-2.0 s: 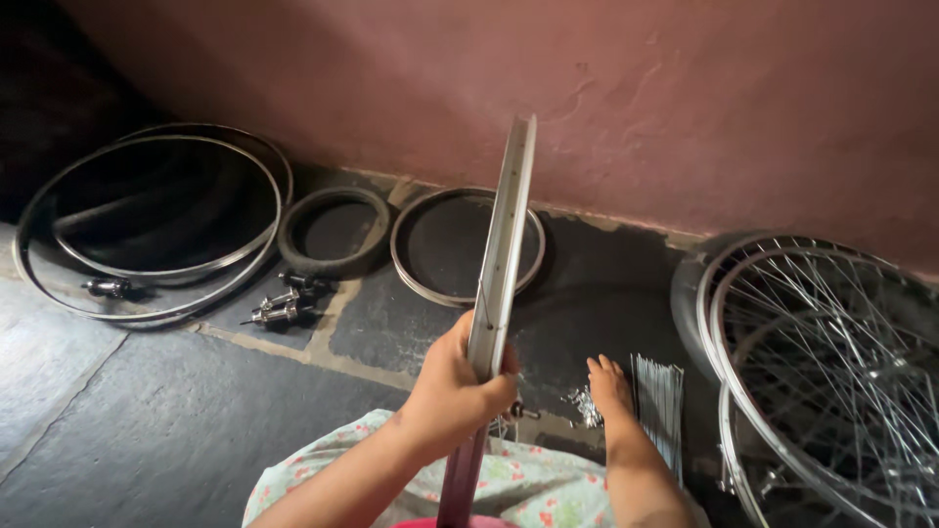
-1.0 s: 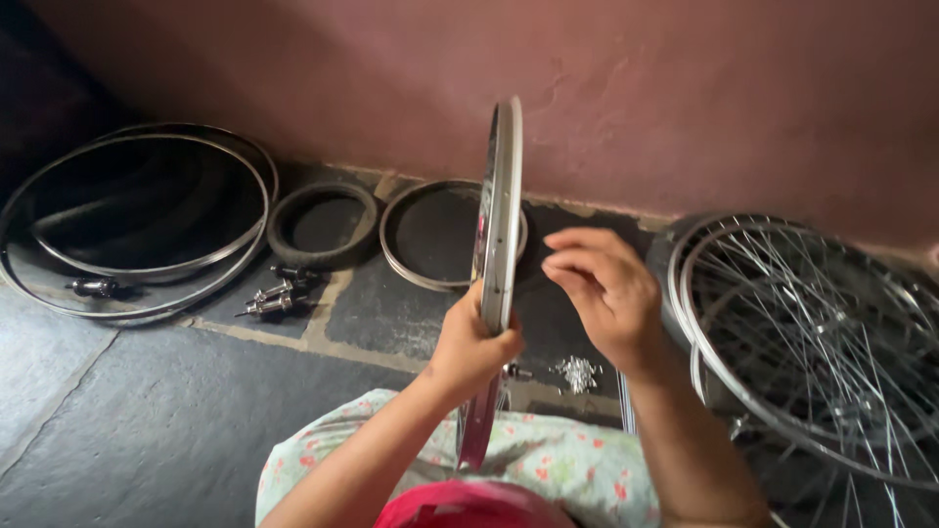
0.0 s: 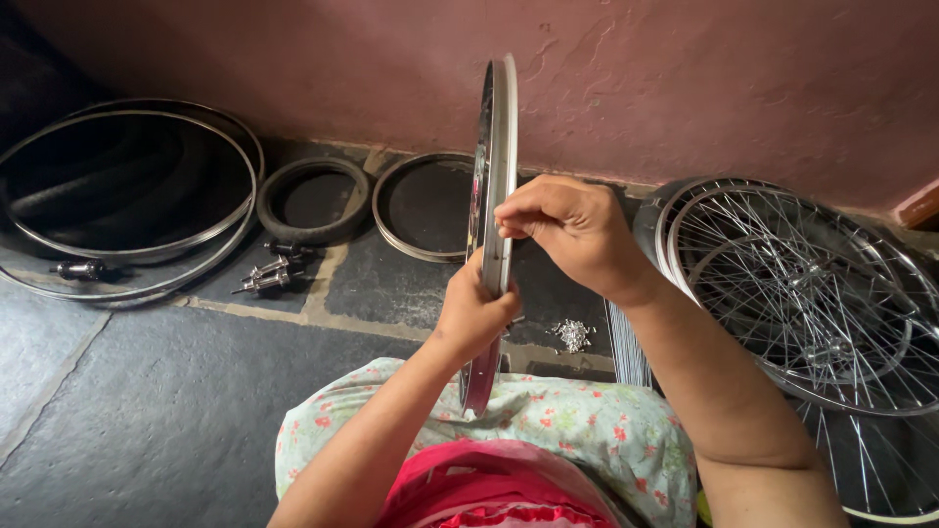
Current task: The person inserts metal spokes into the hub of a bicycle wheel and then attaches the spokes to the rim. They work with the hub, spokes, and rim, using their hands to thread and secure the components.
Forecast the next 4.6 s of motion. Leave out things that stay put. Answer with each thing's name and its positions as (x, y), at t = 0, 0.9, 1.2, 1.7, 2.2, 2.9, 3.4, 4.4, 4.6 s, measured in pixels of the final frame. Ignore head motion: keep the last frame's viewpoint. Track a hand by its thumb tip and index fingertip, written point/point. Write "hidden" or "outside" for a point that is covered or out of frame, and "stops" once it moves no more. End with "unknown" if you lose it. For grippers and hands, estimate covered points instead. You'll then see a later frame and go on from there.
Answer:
chrome wheel hub with spokes: hidden hidden hidden hidden hidden hidden hidden (487, 352) (493, 326)
small silver spoke nipple: (499, 224) (504, 226) (506, 227) hidden hidden hidden hidden (480, 217) (474, 197)
left hand: (514, 293)/(511, 275) (518, 300)/(514, 285) (521, 302)/(517, 287) (521, 305)/(517, 289) (522, 302)/(519, 287) (518, 307)/(514, 293) (516, 306)/(510, 292) (503, 294)/(503, 268) (505, 276)/(505, 252)
right hand: (514, 218)/(503, 211) (499, 242)/(514, 226) (498, 244)/(494, 218) (494, 244)/(516, 227) (505, 242)/(526, 229) (499, 242)/(544, 234) (497, 250)/(536, 242) (534, 247)/(535, 246) (516, 318)/(516, 311)

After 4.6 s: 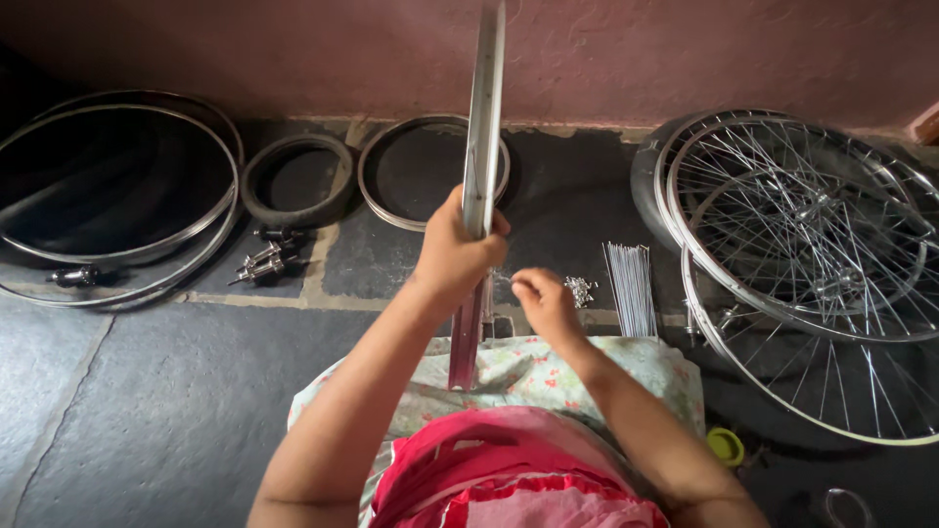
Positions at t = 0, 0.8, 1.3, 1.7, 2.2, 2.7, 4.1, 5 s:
silver bicycle rim: (478, 191) (448, 180) (453, 180) (453, 179) (461, 175) (463, 182) (452, 228) (486, 227)
chrome wheel hub with spokes: (489, 293) (471, 263) (473, 256) (472, 263) (490, 257) (491, 267) (483, 244) (516, 255)
small silver spoke nipple: (456, 162) (420, 72) (431, 71) (443, 90) (457, 111) (460, 138) (452, 75) (505, 88)
thin metal spoke: hidden hidden hidden hidden (524, 254) (518, 266) (493, 273) hidden
left hand: (496, 241)/(494, 216) (468, 177)/(466, 152) (475, 172)/(469, 152) (474, 182)/(470, 159) (478, 166)/(483, 141) (456, 312)/(422, 257) (472, 295)/(458, 250) (494, 310)/(476, 284)
right hand: (515, 282)/(514, 274) (485, 250)/(490, 245) (502, 260)/(493, 256) (479, 265)/(488, 256) (548, 262)/(541, 258) (548, 285)/(532, 271) (495, 279)/(481, 273) (506, 284)/(500, 270)

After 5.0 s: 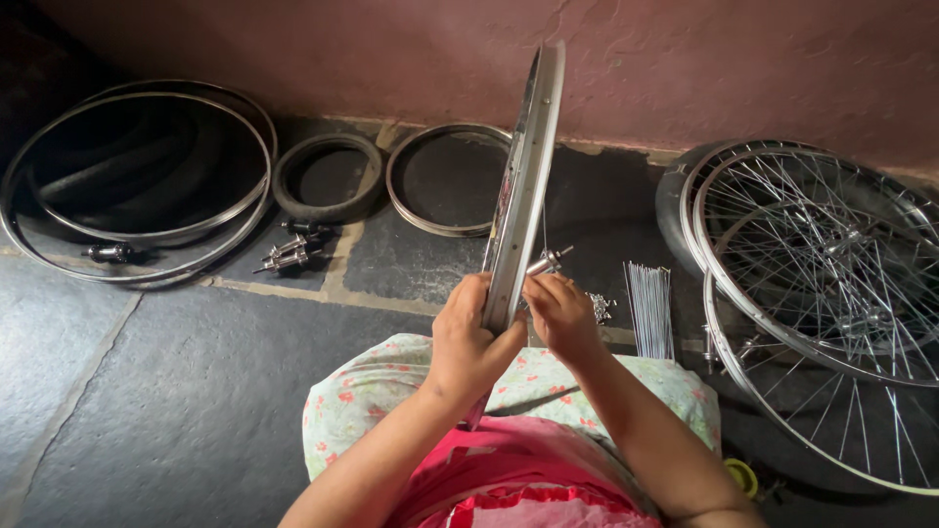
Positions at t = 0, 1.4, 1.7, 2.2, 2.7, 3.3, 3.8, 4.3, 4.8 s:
silver bicycle rim: (515, 235) (468, 206) (475, 202) (480, 214) (487, 215) (502, 214) (516, 213) (505, 215) (496, 213)
chrome wheel hub with spokes: (543, 264) (477, 260) (491, 261) (494, 263) hidden hidden hidden hidden hidden
small silver spoke nipple: (546, 101) (476, 72) (491, 73) (492, 71) (497, 81) (517, 89) (538, 95) (517, 90) (504, 92)
small silver spoke nipple: hidden hidden hidden hidden (481, 274) (494, 284) (504, 292) (494, 291) (491, 293)
left hand: (517, 317)/(500, 289) (461, 291)/(462, 263) (467, 293)/(470, 272) (485, 278)/(480, 257) (505, 285)/(489, 267) (513, 296)/(496, 280) (522, 306)/(511, 280) (515, 301)/(500, 283) (511, 299)/(498, 283)
right hand: (527, 293)/(523, 279) (586, 320)/(587, 306) (597, 304)/(592, 306) (542, 273)/(545, 265) (484, 274)/(483, 263) (502, 302)/(488, 281) (500, 307)/(515, 274) (495, 304)/(528, 264) (477, 292)/(513, 263)

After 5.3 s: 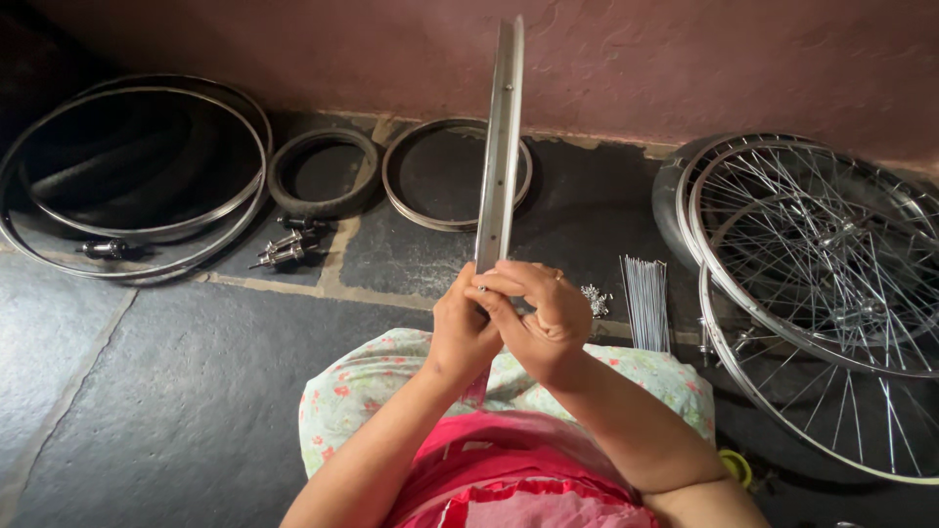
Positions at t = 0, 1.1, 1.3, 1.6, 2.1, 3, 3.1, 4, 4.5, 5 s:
silver bicycle rim: (497, 208) (472, 205) (473, 204) (472, 200) (480, 197) (432, 197) (429, 203) (498, 260) (506, 239) (492, 239)
chrome wheel hub with spokes: hidden (496, 263) (497, 263) (494, 260) (501, 221) (430, 238) (432, 237) (518, 274) (525, 250) (510, 252)
small silver spoke nipple: (508, 87) (476, 82) (476, 81) (483, 71) (500, 60) hidden hidden hidden hidden hidden
small silver spoke nipple: (483, 289) (455, 286) (457, 287) (456, 269) (466, 254) (394, 228) (402, 226) (500, 202) (519, 146) (504, 110)
thin metal spoke: hidden hidden hidden hidden (498, 271) (463, 292) (463, 291) (509, 327) (527, 302) (523, 296)
left hand: (511, 298)/(496, 281) (485, 299)/(479, 276) (488, 297)/(482, 276) (486, 279)/(475, 262) (480, 289)/(463, 254) (425, 279)/(395, 238) (424, 275)/(393, 239) (510, 346)/(478, 295) (515, 304)/(493, 249) (502, 332)/(495, 296)
right hand: (479, 290)/(504, 265) (491, 299)/(499, 279) (495, 290)/(497, 273) (489, 274)/(495, 271) (490, 288)/(486, 280) (475, 346)/(465, 348) (475, 349)/(465, 352) (499, 427)/(497, 414) (525, 367)/(521, 368) (539, 356)/(529, 353)

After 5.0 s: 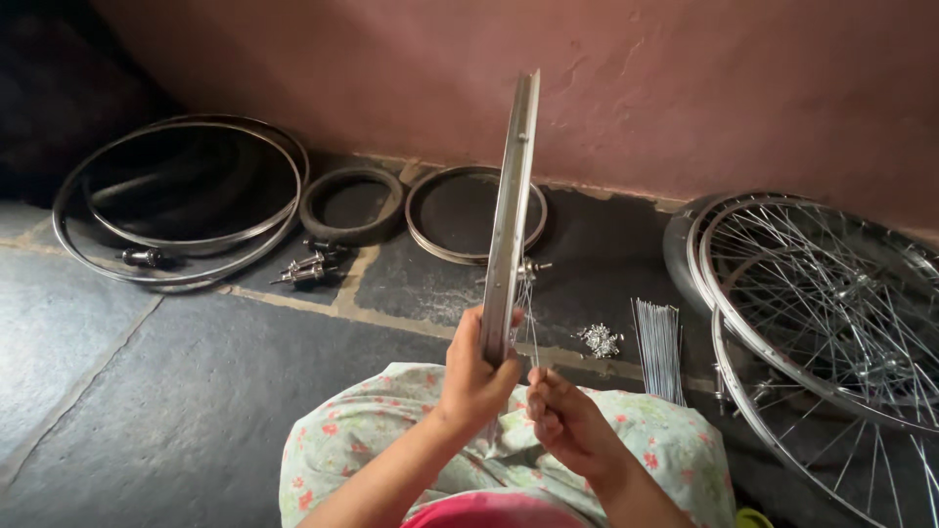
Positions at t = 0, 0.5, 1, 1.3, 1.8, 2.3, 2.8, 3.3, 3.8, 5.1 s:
silver bicycle rim: (505, 257) (528, 268) (531, 268) (529, 269) (496, 261) (489, 260) (491, 256) (505, 256) (523, 258) (528, 256)
chrome wheel hub with spokes: (521, 270) (552, 281) (548, 285) (510, 292) (520, 280) (515, 274) (515, 268) (480, 274) (485, 276) (489, 275)
small silver spoke nipple: (522, 138) (561, 142) (563, 144) (569, 143) (527, 139) (510, 139) (512, 136) (522, 125) (543, 135) (548, 139)
small silver spoke nipple: hidden hidden hidden hidden hidden hidden hidden (565, 306) hidden (517, 354)
thin metal spoke: (533, 323) (555, 307) hidden hidden hidden hidden hidden hidden hidden hidden
left hand: (509, 349)/(504, 311) (539, 352)/(521, 324) (538, 365)/(519, 348) (531, 368)/(510, 334) (495, 372)/(500, 338) (481, 383)/(484, 355) (489, 379)/(490, 342) (514, 352)/(505, 334) (532, 354)/(518, 335) (537, 356)/(523, 336)
right hand: (546, 385)/(536, 382) (544, 316)/(534, 326) (537, 326)/(524, 331) (527, 333)/(508, 334) (569, 314)/(568, 306) (592, 347)/(592, 337) (599, 329)/(594, 334) (580, 309)/(579, 301) (528, 345)/(522, 333) (517, 364)/(513, 331)

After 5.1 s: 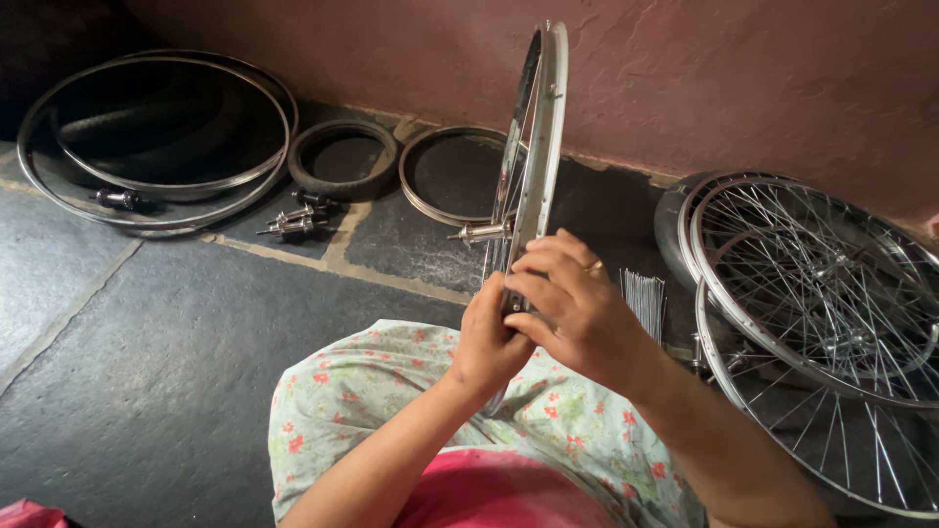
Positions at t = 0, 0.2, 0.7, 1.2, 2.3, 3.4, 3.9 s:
silver bicycle rim: (528, 214) (531, 215) (530, 216) (528, 216) (518, 220) (514, 216) (477, 208)
small silver spoke nipple: (558, 92) (561, 94) (559, 97) (557, 96) (548, 106) (542, 107) (489, 93)
small silver spoke nipple: (515, 307) hidden hidden hidden hidden hidden (455, 315)
left hand: (530, 314)/(518, 294) (534, 312)/(516, 297) (533, 318)/(517, 303) (532, 317)/(516, 296) (526, 327)/(502, 285) (520, 330)/(494, 287) (475, 325)/(467, 293)
right hand: (513, 317)/(513, 283) (525, 322)/(515, 304) (531, 325)/(516, 306) (512, 319)/(516, 309) (507, 329)/(504, 316) (495, 335)/(503, 321) (504, 264)/(512, 261)

